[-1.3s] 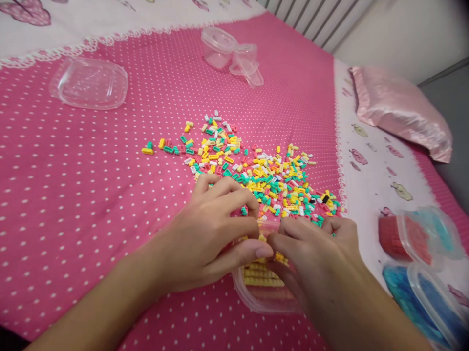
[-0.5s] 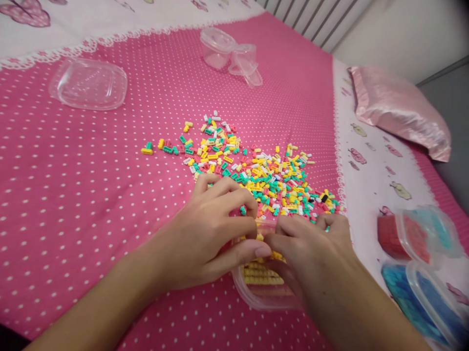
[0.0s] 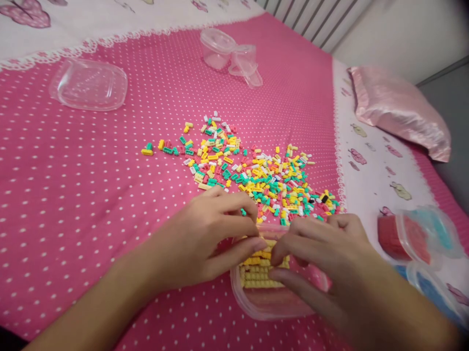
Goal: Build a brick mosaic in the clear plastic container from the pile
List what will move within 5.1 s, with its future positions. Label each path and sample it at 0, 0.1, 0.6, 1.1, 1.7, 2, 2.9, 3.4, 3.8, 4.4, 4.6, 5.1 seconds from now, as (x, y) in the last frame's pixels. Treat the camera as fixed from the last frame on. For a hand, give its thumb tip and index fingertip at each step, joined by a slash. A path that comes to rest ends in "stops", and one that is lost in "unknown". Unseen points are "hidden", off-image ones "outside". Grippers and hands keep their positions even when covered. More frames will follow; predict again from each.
clear plastic container with yellow brick mosaic: (277, 275) (277, 275) (246, 281) (256, 268) stops
small yellow brick: hidden hidden (254, 220) (263, 204) (255, 225) (255, 219) (251, 226) (251, 231) (244, 219) (245, 219) (245, 221) (246, 223)
small yellow brick: hidden hidden hidden (267, 204) (263, 225) (262, 218) (262, 222) (268, 225) (260, 258) (257, 259) stops
small yellow brick: hidden hidden hidden hidden (270, 226) (268, 217) (268, 220) (284, 224) (276, 265) (272, 262) stops
left hand: (262, 239)/(254, 247) (256, 235)/(248, 247) (232, 228)/(222, 250) (233, 224)/(225, 241) (262, 227)/(269, 209) (250, 219)/(269, 217) (254, 222)/(253, 222) (247, 223)/(257, 223) (239, 215)/(247, 215) (236, 215)/(248, 218) (239, 217)/(249, 221) (241, 217)/(249, 221)
right hand: (277, 253)/(278, 261) (290, 226)/(291, 232) (255, 223)/(250, 218) (263, 207)/(262, 204) (257, 226)/(259, 218) (258, 224)/(276, 205) (254, 221)/(267, 212) (268, 228)/(267, 222) (288, 266)/(268, 276) (276, 259)/(272, 275) (279, 260)/(273, 275) (273, 254)/(264, 266)

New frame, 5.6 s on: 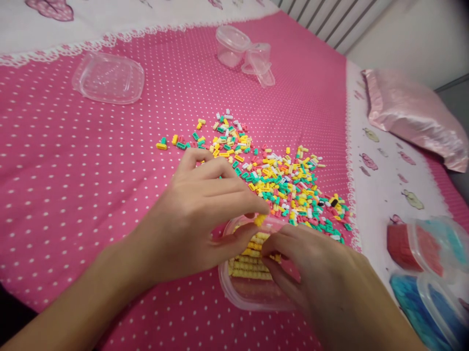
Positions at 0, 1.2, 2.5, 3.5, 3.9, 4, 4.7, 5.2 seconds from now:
small yellow brick: (277, 258) (296, 255) (286, 258) (282, 255) (278, 257) (275, 257) (272, 252) (276, 253)
right hand: (279, 253)/(267, 259) (293, 255)/(284, 260) (307, 258)/(282, 258) (300, 250)/(280, 254) (294, 252)/(288, 259) (292, 248)/(289, 254) (291, 239)/(287, 245) (292, 241)/(287, 241)

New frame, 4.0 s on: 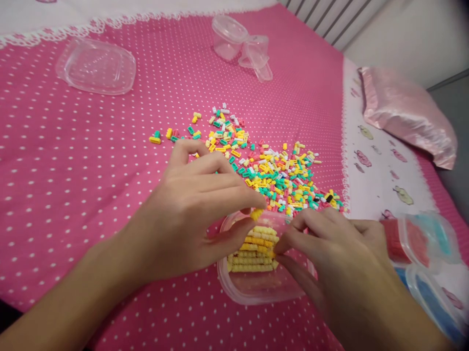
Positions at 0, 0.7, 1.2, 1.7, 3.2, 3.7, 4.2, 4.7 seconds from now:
small yellow brick: (256, 214) (256, 215) (258, 215) (261, 217) (235, 249) (235, 252) stops
left hand: (251, 208)/(259, 214) (249, 210)/(259, 216) (251, 211)/(260, 217) (259, 209)/(268, 213) (244, 187)/(242, 197) stops
right hand: (288, 243)/(284, 249) (286, 235)/(282, 240) (288, 236)/(282, 236) (267, 217)/(272, 206) (247, 253)/(243, 263) (246, 251)/(241, 266) (242, 246)/(235, 261) (238, 251)/(242, 268)

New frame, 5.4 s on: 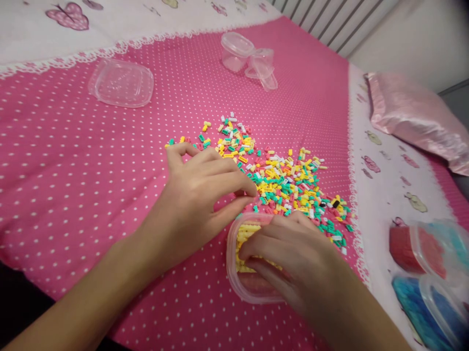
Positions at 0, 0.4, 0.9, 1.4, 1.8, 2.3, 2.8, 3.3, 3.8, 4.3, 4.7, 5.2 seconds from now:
small yellow brick: hidden hidden hidden hidden hidden hidden (263, 214) (269, 248) (250, 256) (250, 256) (245, 255) (249, 254)
left hand: (252, 193)/(252, 200) (252, 193)/(251, 202) (240, 184)/(241, 189) (213, 167)/(226, 162) (242, 178)/(236, 180) (245, 176)/(243, 178) (250, 214)/(261, 212) (222, 210)/(237, 218) (223, 217)/(234, 227) (225, 215)/(236, 223) (226, 215)/(237, 223) (214, 202)/(227, 211)
right hand: (244, 251)/(251, 266) (243, 251)/(245, 266) (282, 224)/(281, 220) (297, 185)/(286, 162) (282, 187)/(268, 178) (299, 182)/(277, 172) (266, 224)/(267, 229) (277, 244)/(270, 248) (274, 252)/(259, 265) (273, 245)/(256, 262) (253, 244)/(250, 256) (274, 241)/(267, 256)

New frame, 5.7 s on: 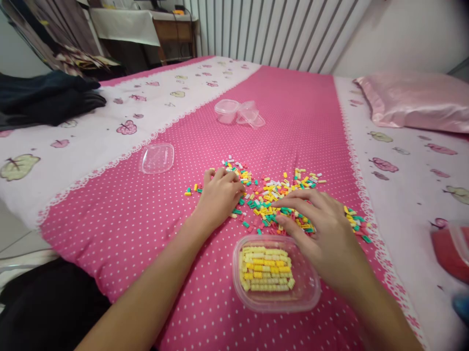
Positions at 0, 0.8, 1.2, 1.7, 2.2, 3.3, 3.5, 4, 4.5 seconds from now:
small yellow brick: hidden (278, 244) (278, 270) (270, 276) (269, 274) (271, 270) (271, 270) hidden hidden
small yellow brick: hidden hidden hidden hidden hidden hidden (239, 190) (290, 244) (287, 274)
left hand: (243, 191)/(243, 195) (273, 242)/(273, 244) (269, 236)/(268, 241) (272, 242)/(274, 247) (272, 243)/(275, 248) (234, 191)/(238, 191) (236, 190)/(240, 189) (296, 245)/(305, 241) (286, 316)/(296, 261)
right hand: (278, 214)/(274, 207) (285, 244)/(277, 247) (289, 263)/(287, 272) (279, 261)/(279, 276) (281, 263)/(278, 273) (284, 237)/(284, 242) (288, 235)/(286, 237) (299, 240)/(294, 246) (305, 269)/(296, 266)

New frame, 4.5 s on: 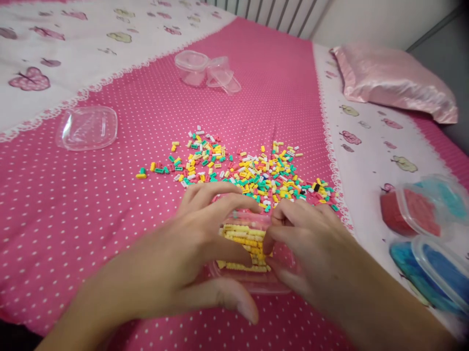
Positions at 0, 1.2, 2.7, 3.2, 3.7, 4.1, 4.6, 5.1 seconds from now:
left hand: (260, 321)/(271, 250) (258, 306)/(265, 266) (253, 303)/(250, 261) (246, 282)/(235, 254) (244, 275)/(234, 246) (228, 247)/(226, 237) (187, 177)/(194, 163) (192, 180)/(196, 182)
right hand: (279, 249)/(270, 248) (266, 236)/(263, 244) (267, 231)/(266, 239) (271, 232)/(265, 241) (237, 239)/(246, 255) (240, 243)/(237, 252) (262, 217)/(246, 215) (263, 210)/(247, 205)

